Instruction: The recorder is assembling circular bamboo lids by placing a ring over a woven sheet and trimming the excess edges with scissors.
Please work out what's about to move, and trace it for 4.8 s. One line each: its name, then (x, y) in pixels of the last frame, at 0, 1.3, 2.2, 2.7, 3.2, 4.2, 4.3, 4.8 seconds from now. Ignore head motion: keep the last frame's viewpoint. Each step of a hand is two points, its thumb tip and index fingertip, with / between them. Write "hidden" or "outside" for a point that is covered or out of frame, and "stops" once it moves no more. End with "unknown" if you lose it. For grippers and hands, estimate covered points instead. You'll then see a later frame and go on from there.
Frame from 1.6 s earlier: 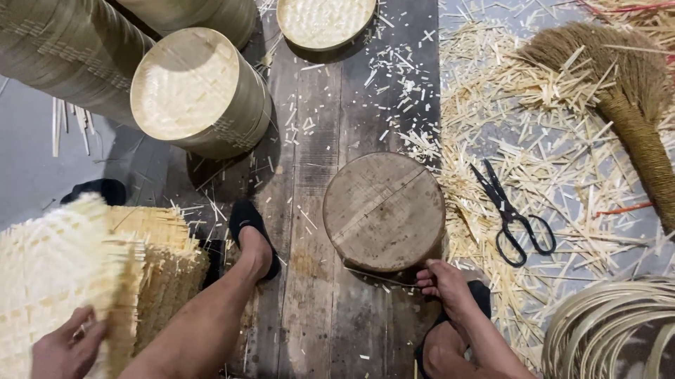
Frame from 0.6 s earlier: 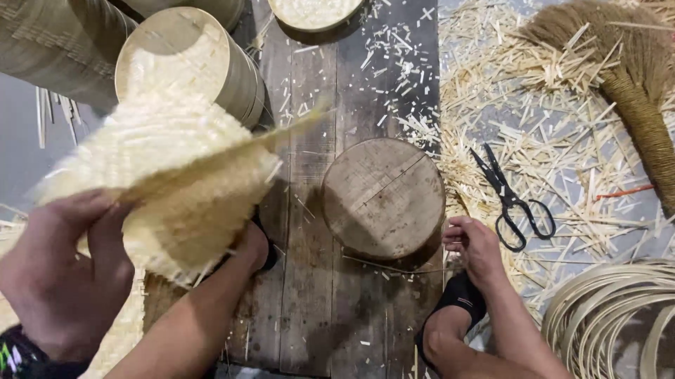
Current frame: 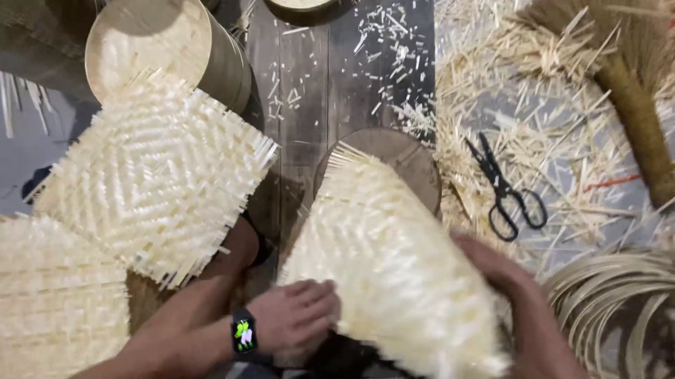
woven bamboo sheet: (385, 263) (380, 177) (379, 181) (366, 181) (386, 183) stops
thin bamboo ring: hidden hidden hidden hidden outside (388, 134) (380, 139) (376, 161)
left hand: (319, 336)/(334, 316) (327, 195)/(324, 193) (320, 186)/(313, 185) (326, 184)/(295, 162) (340, 169)/(331, 157) (286, 137)/(305, 136) (279, 134)/(292, 138) (288, 160)/(295, 172)
right hand: (452, 234)/(445, 238) (371, 216)/(372, 183) (418, 214)/(428, 184) outside outside (497, 92)/(476, 117) (487, 103)/(475, 130) (471, 141)/(474, 176)

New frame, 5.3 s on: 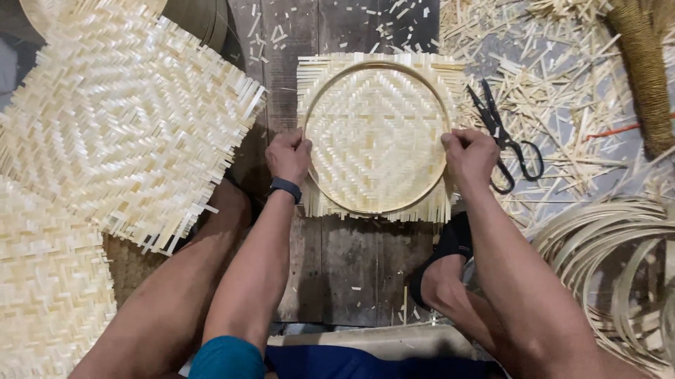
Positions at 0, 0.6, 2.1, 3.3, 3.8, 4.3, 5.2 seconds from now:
woven bamboo sheet: (378, 137) (378, 137) (391, 143) (376, 138) (385, 129) (393, 154) (401, 152)
thin bamboo ring: (377, 138) (386, 134) (391, 146) (376, 140) (384, 132) (393, 152) (400, 152)
black scissors: (503, 139) (503, 139) (503, 139) (503, 139) (503, 139) (503, 139) (481, 164)
left hand: (307, 140)/(299, 129) (315, 140)/(310, 138) (386, 71)/(384, 74) (308, 125)/(306, 130) (309, 121)/(322, 121) (327, 132)/(320, 127) (401, 112)/(357, 98)
right hand: (446, 134)/(454, 133) (457, 132)/(461, 131) (403, 74)/(406, 57) (554, 97)/(564, 105) (480, 115)/(453, 125) (473, 135)/(474, 133) (476, 183)/(505, 187)

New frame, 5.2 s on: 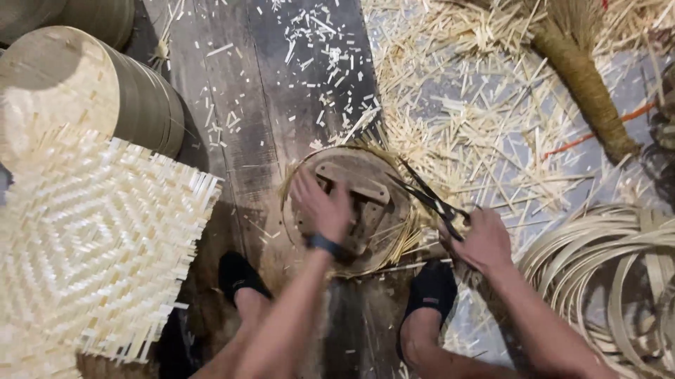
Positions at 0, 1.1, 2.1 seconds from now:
woven bamboo sheet: (351, 211) (347, 214) (344, 222)
round wooden mold: (351, 208) (347, 211) (347, 222)
black scissors: (438, 205) (412, 174) (400, 173)
left hand: (342, 174)/(300, 165) (385, 190)/(323, 173) (378, 256)/(368, 193)
right hand: (436, 226)/(469, 224) (436, 195)/(453, 191) (420, 190)/(446, 188)

